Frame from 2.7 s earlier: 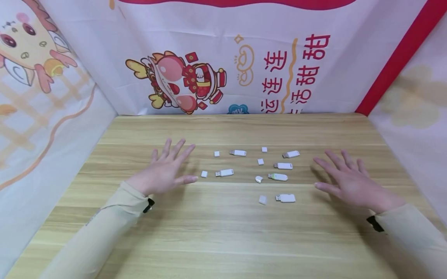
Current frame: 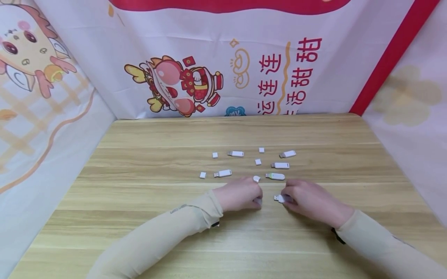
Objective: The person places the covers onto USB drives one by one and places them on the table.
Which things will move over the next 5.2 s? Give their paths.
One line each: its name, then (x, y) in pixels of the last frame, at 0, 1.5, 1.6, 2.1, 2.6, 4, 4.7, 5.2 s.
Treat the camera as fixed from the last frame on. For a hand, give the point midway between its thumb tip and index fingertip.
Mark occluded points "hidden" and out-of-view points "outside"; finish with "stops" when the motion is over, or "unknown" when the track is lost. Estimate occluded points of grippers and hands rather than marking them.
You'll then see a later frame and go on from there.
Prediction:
white rectangular USB drive: (281, 199) (266, 212) (265, 212) (262, 214) (260, 215) (258, 211) stops
white square USB cap: (259, 201) (245, 211) (245, 212) (248, 213) (248, 214) (246, 210) stops
left hand: (252, 203) (243, 210) (243, 211) (246, 213) (247, 213) stops
right hand: (281, 202) (265, 211) (264, 213) (261, 214) (259, 216) (259, 211) stops

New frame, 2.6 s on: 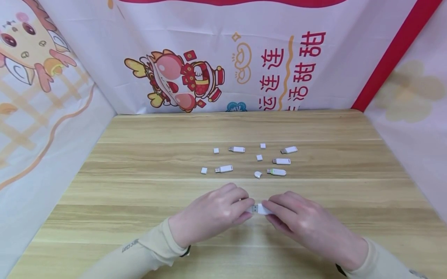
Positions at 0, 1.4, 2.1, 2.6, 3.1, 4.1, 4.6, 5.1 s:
white rectangular USB drive: (262, 209) (260, 206) (260, 205) (259, 205) (258, 204) (255, 211) (254, 214) (252, 215)
left hand: (249, 208) (247, 205) (251, 205) (249, 204) (246, 203) (245, 212) stops
right hand: (261, 210) (261, 206) (260, 206) (259, 206) (258, 206) (252, 212) (252, 215) (248, 217)

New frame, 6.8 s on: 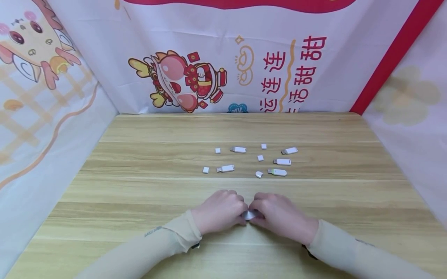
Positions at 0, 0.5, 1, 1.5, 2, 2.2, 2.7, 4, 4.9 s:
rounded white USB drive with green band: (278, 172) (278, 172) (278, 172) (279, 172) (280, 172) (280, 171) (280, 172) (276, 174) (279, 183)
white rounded USB cap: (259, 174) (259, 174) (259, 174) (259, 174) (259, 174) (262, 173) (261, 172) (254, 176) (235, 194)
left hand: (241, 218) (240, 209) (240, 207) (244, 190) (257, 175) (261, 173) (260, 176) (252, 180) (234, 195)
right hand: (247, 216) (246, 210) (245, 209) (258, 188) (275, 174) (279, 172) (278, 169) (272, 175) (276, 185)

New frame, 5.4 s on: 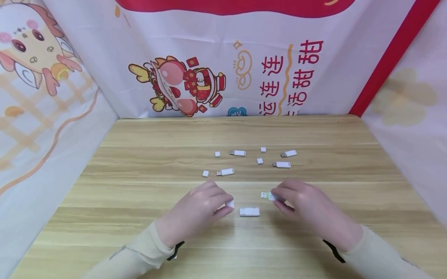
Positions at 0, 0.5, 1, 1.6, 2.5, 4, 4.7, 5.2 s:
rounded white USB drive with green band: (272, 196) (268, 199) (263, 201) (261, 202) (259, 205) (257, 206) (253, 200) (251, 195)
white rounded USB cap: (230, 204) (233, 206) (238, 205) (244, 204) (248, 206) (251, 206) (247, 200) (246, 196)
right hand: (270, 198) (266, 201) (263, 203) (261, 203) (258, 205) (257, 205) (251, 202) (249, 197)

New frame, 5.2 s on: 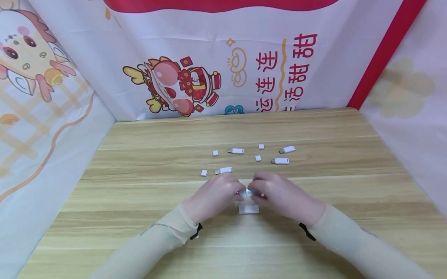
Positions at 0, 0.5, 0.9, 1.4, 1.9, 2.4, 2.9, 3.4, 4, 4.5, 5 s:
white rectangular USB drive: (281, 160) (281, 160) (281, 160) (281, 160) (281, 160) (281, 160) (280, 161) (280, 161) (279, 160) (283, 164) (285, 170)
white square USB cap: (258, 158) (258, 158) (258, 158) (258, 158) (258, 158) (258, 158) (258, 158) (258, 158) (259, 158) (258, 157) (243, 167)
left hand: (241, 196) (242, 198) (241, 199) (238, 197) (238, 198) (241, 198) (243, 180) (257, 158) (256, 160) (255, 159) (242, 168)
right hand: (247, 195) (245, 196) (245, 198) (245, 198) (246, 198) (245, 198) (258, 179) (278, 160) (274, 162) (284, 166) (286, 175)

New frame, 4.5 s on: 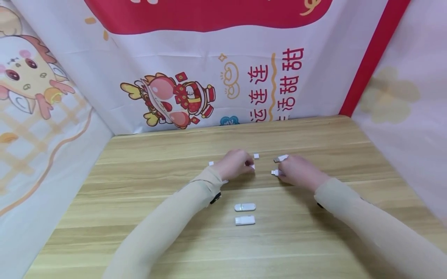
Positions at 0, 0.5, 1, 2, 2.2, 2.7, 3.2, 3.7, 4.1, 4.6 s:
white rectangular USB drive: (277, 173) (279, 179) (269, 195) (249, 213) (245, 213) (243, 213) (243, 213) (241, 212) (240, 208) (238, 211)
white square USB cap: (253, 167) (237, 177) (227, 202) (229, 215) (230, 214) (232, 214) (233, 214) (235, 213) (231, 208) (232, 212)
left hand: (250, 169) (237, 179) (227, 202) (230, 216) (231, 215) (232, 215) (233, 214) (236, 215) (233, 208) (233, 212)
right hand: (278, 175) (281, 184) (269, 197) (250, 214) (248, 214) (246, 214) (245, 214) (241, 214) stops

